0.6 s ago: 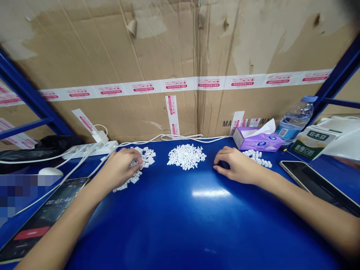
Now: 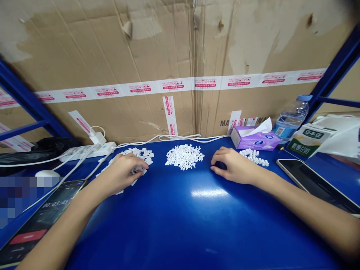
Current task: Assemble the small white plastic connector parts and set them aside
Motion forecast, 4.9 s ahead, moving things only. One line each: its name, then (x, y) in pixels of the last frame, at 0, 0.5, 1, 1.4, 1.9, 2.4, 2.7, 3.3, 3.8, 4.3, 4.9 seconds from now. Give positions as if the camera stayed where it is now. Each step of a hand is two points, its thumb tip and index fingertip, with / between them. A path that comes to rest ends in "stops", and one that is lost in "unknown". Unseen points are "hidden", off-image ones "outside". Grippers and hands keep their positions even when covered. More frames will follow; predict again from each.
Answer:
white plastic connector housing: (137, 170) (145, 173) (193, 182) (190, 183) stops
small white plastic lever: hidden hidden hidden hidden hidden hidden hidden (196, 168) (198, 176) (199, 181) (191, 183)
left hand: (145, 170)/(148, 170) (156, 174)/(157, 177) (193, 181)/(195, 178) (188, 186)/(191, 182) (189, 188)/(188, 186) stops
right hand: (212, 168)/(213, 168) (212, 169)/(213, 170) (212, 169)/(212, 170) (210, 168)/(208, 170) (203, 168)/(200, 168) (200, 165)/(192, 162) (200, 167)/(197, 168) (198, 168)/(194, 170) (203, 179)/(206, 180) (201, 180)/(197, 184) (190, 181)/(189, 185)

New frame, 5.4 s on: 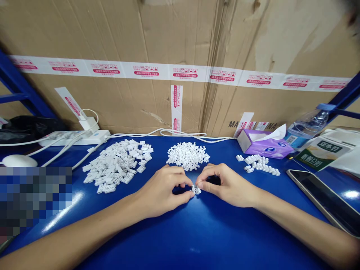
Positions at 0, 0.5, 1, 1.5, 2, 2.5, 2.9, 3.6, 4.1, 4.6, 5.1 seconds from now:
small white plastic lever: hidden hidden hidden hidden hidden hidden hidden (169, 160) (181, 170) (192, 186) (191, 187)
left hand: (193, 193)/(195, 191) (193, 193)/(194, 191) (192, 193)/(193, 192) (192, 194)/(191, 194) (192, 192)/(193, 190) (193, 191)/(193, 189) (175, 163)/(179, 164) (167, 161)/(172, 163) (179, 170)/(183, 173) (191, 184)/(198, 186) (190, 185)/(196, 188)
right hand: (198, 185)/(197, 191) (198, 185)/(197, 190) (197, 186)/(196, 189) (197, 188)/(196, 193) (206, 177)/(198, 180) (197, 197)/(196, 185) (199, 190)/(198, 184) (199, 189)/(199, 183) (199, 189)/(198, 184) (195, 194)/(195, 190) (196, 193)/(194, 189)

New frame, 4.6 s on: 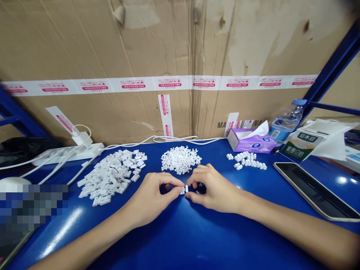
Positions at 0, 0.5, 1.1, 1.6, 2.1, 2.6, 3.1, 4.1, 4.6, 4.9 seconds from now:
white plastic connector housing: (184, 190) (184, 191) (184, 191) (184, 189) (189, 183) stops
left hand: (182, 187)/(189, 188) (182, 188)/(187, 190) (181, 189)/(185, 187) (179, 188)/(181, 182) (179, 192)/(190, 189) (179, 192)/(193, 186) (180, 192)/(194, 185) (177, 192)/(169, 172) (172, 192)/(167, 174) (170, 191)/(166, 175)
right hand: (187, 196)/(187, 192) (188, 195)/(186, 192) (186, 198)/(185, 194) (187, 195)/(186, 191) (191, 190)/(190, 183) (191, 189)/(190, 184) (191, 190)/(190, 188) (190, 189)/(196, 165) stops

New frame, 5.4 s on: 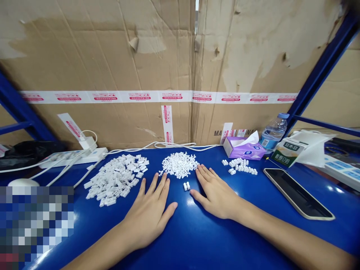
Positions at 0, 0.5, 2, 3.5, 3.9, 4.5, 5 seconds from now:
white plastic connector housing: hidden hidden (143, 176) (182, 184) (183, 184) (183, 187) (184, 189)
small white plastic lever: hidden hidden hidden hidden (189, 172) (198, 178) (195, 183)
left hand: (177, 203)/(171, 180) (177, 203)/(171, 180) (142, 177)/(142, 179) (180, 188)/(184, 185) (184, 186)/(183, 184) (181, 189)/(186, 188) (182, 192)/(186, 190)
right hand: (190, 192)/(195, 170) (189, 200)/(181, 191) (215, 170)/(213, 170) (197, 176)/(196, 180) (193, 174)/(189, 174) (202, 178)/(202, 181) (201, 186)/(195, 189)

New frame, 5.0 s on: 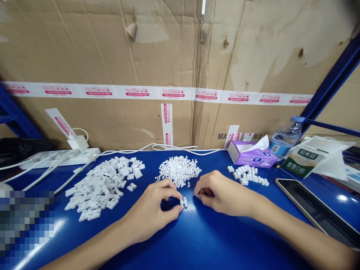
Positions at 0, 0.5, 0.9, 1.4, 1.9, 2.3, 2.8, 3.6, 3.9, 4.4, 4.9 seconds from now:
small white plastic lever: (196, 194) (187, 203) (187, 203) (186, 203) (186, 202) (188, 204) (186, 203) hidden hidden hidden hidden
left hand: (181, 206)/(186, 204) (181, 208)/(187, 205) (181, 208)/(187, 205) (181, 208)/(186, 207) (180, 206)/(185, 206) (181, 208)/(186, 206) (181, 207)/(186, 206) (182, 208)/(186, 206) (180, 208)/(185, 202) (164, 187)/(168, 186) (156, 178)/(162, 174)
right hand: (204, 198)/(197, 203) (188, 205)/(185, 206) (187, 203)/(184, 207) (187, 202)/(184, 205) (187, 205)/(184, 194) (189, 209)/(188, 188) (189, 207)/(187, 198) (190, 209)/(184, 202) (192, 205)/(185, 199) (200, 206)/(194, 184) (203, 208)/(197, 181)

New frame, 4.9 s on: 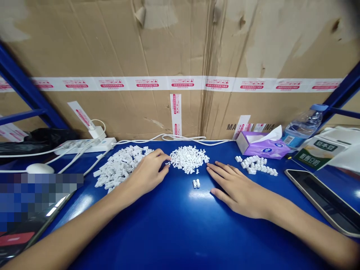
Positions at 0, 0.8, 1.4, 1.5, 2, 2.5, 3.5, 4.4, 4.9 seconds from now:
small white plastic lever: (168, 164) (176, 174) (184, 184) (184, 182) (187, 185) (194, 181) (194, 185) stops
left hand: (168, 164)/(172, 161) (173, 173)/(176, 176) (180, 185)/(181, 187) (181, 184)/(186, 184) (185, 184)/(189, 188) (189, 181)/(198, 183) (194, 185)/(197, 189) (195, 187)/(198, 190) (194, 181)/(194, 194)
right hand: (210, 191)/(205, 169) (213, 193)/(205, 169) (210, 191)/(202, 175) (207, 191)/(199, 177) (201, 186)/(194, 181) (200, 188)/(195, 183) (198, 190)/(194, 186) stops

